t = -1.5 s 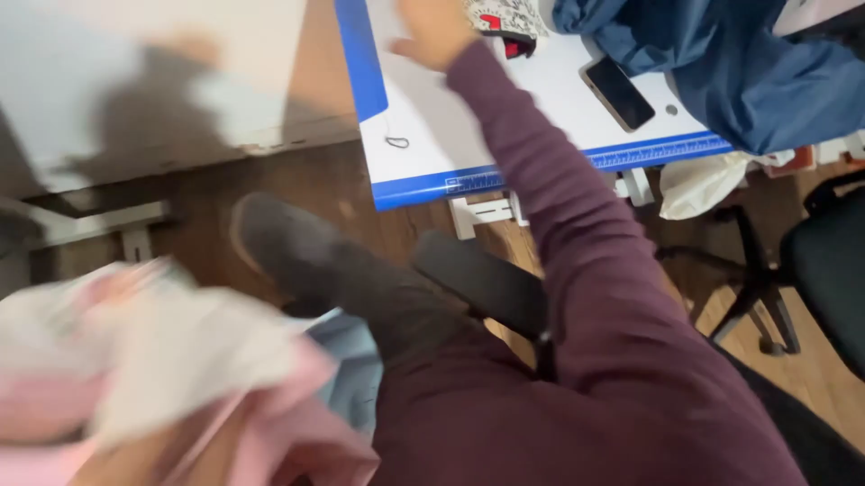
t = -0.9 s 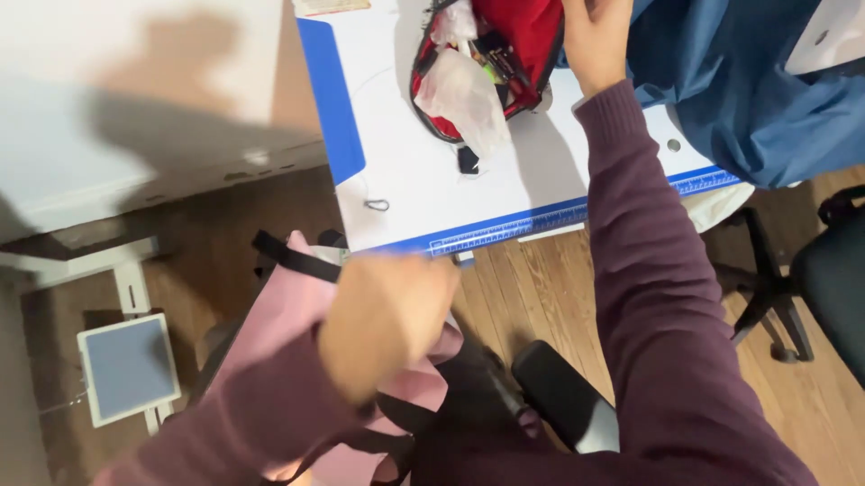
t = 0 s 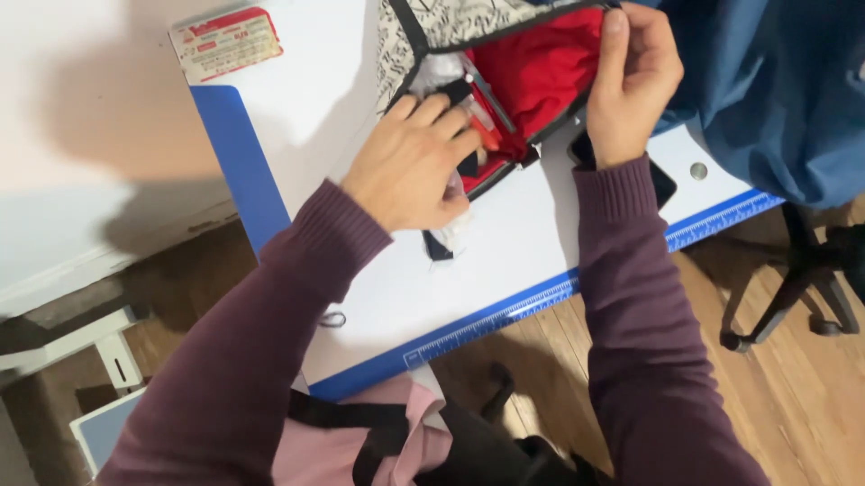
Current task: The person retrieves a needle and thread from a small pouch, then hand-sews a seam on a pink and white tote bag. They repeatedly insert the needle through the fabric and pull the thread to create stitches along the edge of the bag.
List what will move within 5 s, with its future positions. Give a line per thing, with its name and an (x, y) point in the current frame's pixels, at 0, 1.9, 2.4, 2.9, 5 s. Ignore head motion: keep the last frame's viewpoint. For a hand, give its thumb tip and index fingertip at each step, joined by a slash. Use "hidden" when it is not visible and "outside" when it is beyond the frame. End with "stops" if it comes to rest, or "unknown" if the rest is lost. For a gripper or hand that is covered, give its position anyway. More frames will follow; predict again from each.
patterned pouch with red lining: (493, 78) (455, 121) (458, 124) (470, 112) (486, 115)
left hand: (451, 191)/(474, 127) (470, 192)/(440, 116) (475, 193)/(442, 121) (492, 180)/(443, 124) (481, 68)/(479, 58)

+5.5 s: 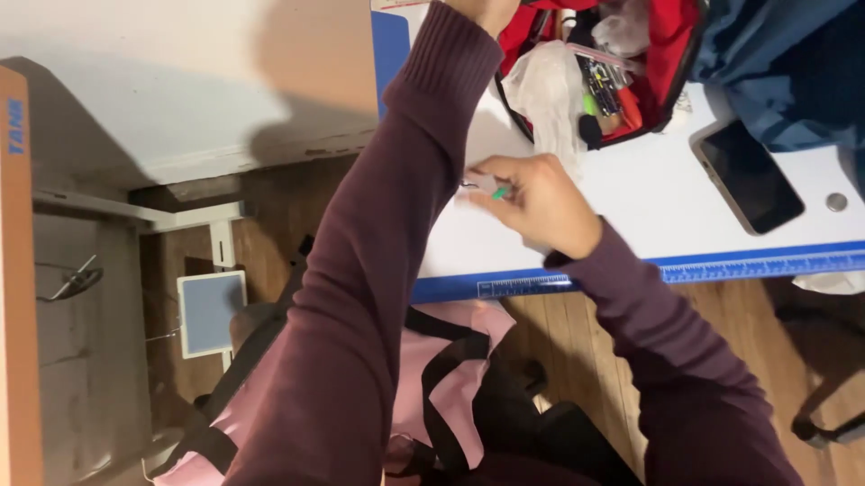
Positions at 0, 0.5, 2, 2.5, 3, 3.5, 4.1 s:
pink and white tote bag: (419, 385) (419, 385) (326, 423) (373, 453) (433, 457) stops
patterned pouch with red lining: (609, 107) (587, 130) hidden hidden hidden hidden hidden
green-handled seam ripper: (497, 193) (657, 136) outside outside outside hidden hidden
right hand: (477, 214)/(477, 164) (632, 166)/(682, 121) outside outside outside outside outside

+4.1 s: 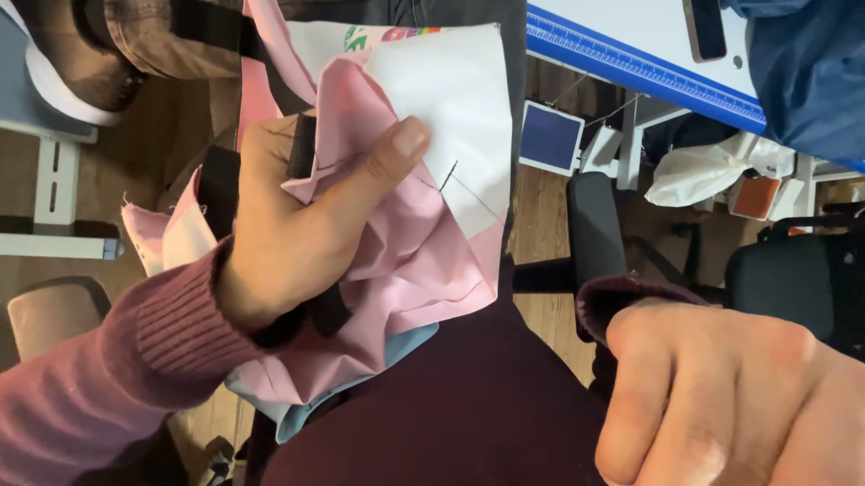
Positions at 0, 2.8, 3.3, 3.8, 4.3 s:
pink and white tote bag: (385, 229) (381, 220) (401, 229) (405, 238) (410, 240)
green-handled seam ripper: hidden hidden (564, 171) (519, 195) (504, 194)
left hand: (411, 141)/(401, 190) (414, 127)/(421, 158) (433, 136)/(412, 197) (428, 148)/(409, 200) (431, 152)/(414, 205)
right hand: (782, 484)/(767, 472) (726, 145)/(720, 123) (560, 180)/(544, 164) (514, 199)/(521, 196) (506, 201)/(519, 193)

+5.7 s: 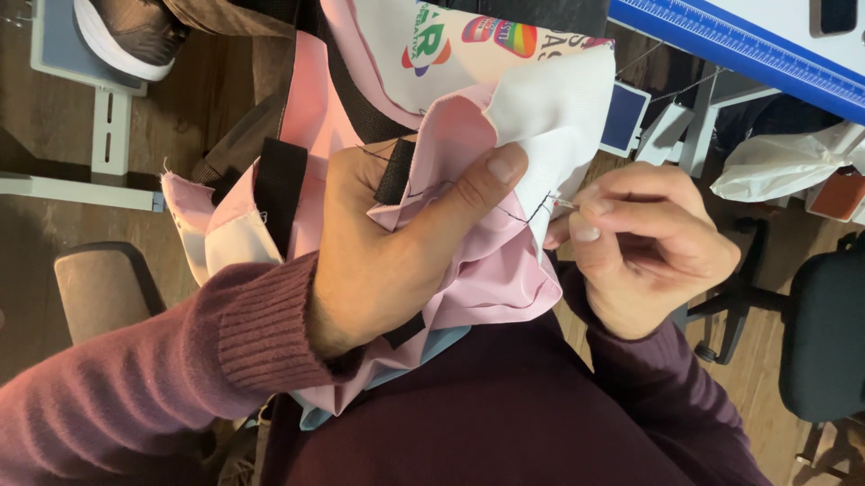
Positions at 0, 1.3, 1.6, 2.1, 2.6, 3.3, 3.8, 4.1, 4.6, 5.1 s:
pink and white tote bag: (453, 236) (453, 232) (451, 233) (451, 233) (451, 233) (451, 234) (451, 224) (444, 223) (451, 238) (447, 217)
green-handled seam ripper: (570, 205) (567, 202) (565, 201) (564, 201) (565, 202) (560, 202) (564, 207) (566, 211) (617, 227) (582, 244)
left hand: (506, 164)/(485, 215) (503, 160)/(487, 214) (504, 160)/(494, 208) (505, 160)/(496, 205) (504, 160)/(494, 208) (501, 161)/(489, 214) (498, 177)/(480, 211) (506, 227)/(491, 190) (517, 205)/(499, 170) (537, 191)/(531, 148)
right hand: (580, 210)/(593, 203) (578, 200)/(584, 196) (576, 200)/(582, 192) (579, 201)/(586, 194) (575, 203)/(583, 196) (571, 203)/(576, 195) (649, 234)/(655, 210) (533, 228)/(579, 216) (569, 187)/(593, 185) (587, 242)/(615, 233)

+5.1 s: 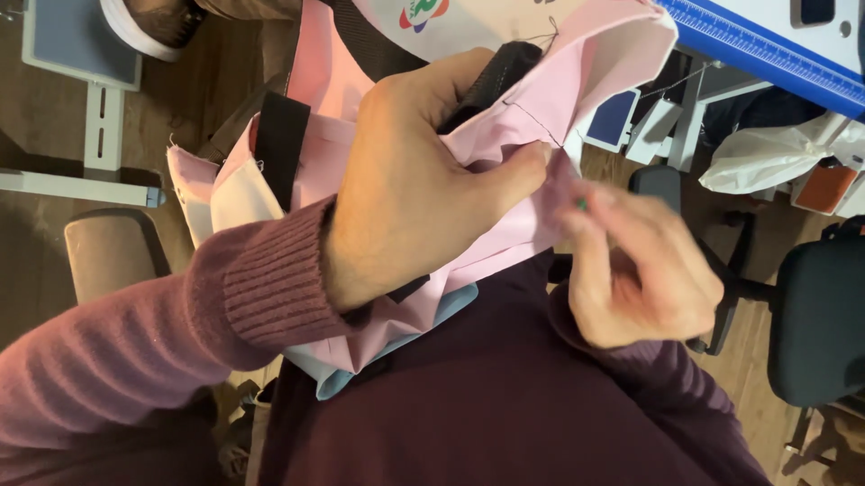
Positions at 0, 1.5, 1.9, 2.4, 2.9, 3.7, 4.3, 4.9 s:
green-handled seam ripper: (581, 204) (549, 186) (543, 183) (542, 184) (543, 182) (558, 176) (574, 164) (582, 160)
left hand: (539, 147)/(533, 106) (544, 160)/(551, 86) (538, 168)/(529, 122) (538, 168)/(524, 131) (541, 166)/(528, 124) (533, 171)/(525, 137) (541, 163)/(536, 108) (546, 164)/(547, 99)
right hand: (586, 204)/(613, 189) (536, 203)/(545, 192) (532, 194)/(552, 186) (531, 192)/(553, 188) (533, 190)/(554, 185) (541, 178)/(565, 172) (560, 148)/(571, 149) (572, 150)/(582, 147)

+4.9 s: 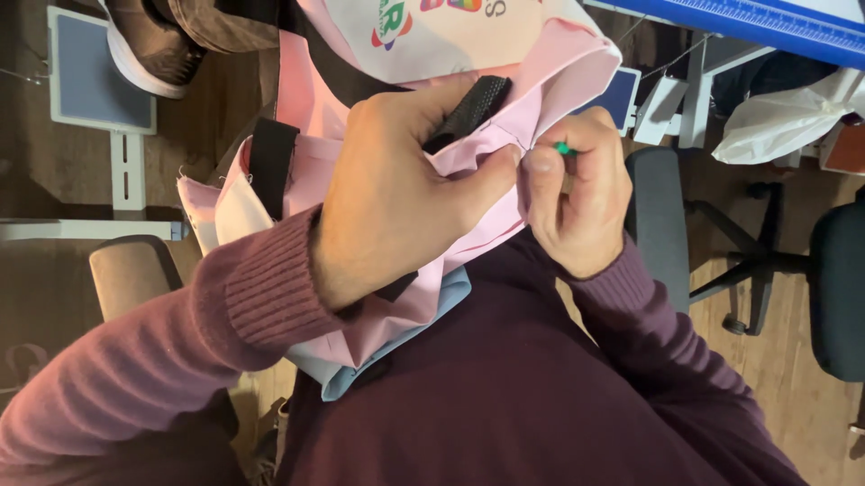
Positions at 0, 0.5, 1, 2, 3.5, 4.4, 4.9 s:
pink and white tote bag: (432, 175) (450, 221) (480, 183) (487, 144) stops
green-handled seam ripper: (558, 149) (575, 140) (708, 114) (589, 61) (597, 60) (579, 72) (579, 73)
left hand: (510, 157)/(505, 96) (518, 146)/(492, 122) (589, 45)/outside (592, 23)/(574, 11) (588, 39)/(564, 43) stops
right hand: (547, 140)/(557, 136) (551, 133)/(562, 131) (718, 116)/(684, 97) (579, 72)/(592, 57) (589, 70)/(596, 57) (571, 86)/(581, 82) (572, 87)/(582, 83)

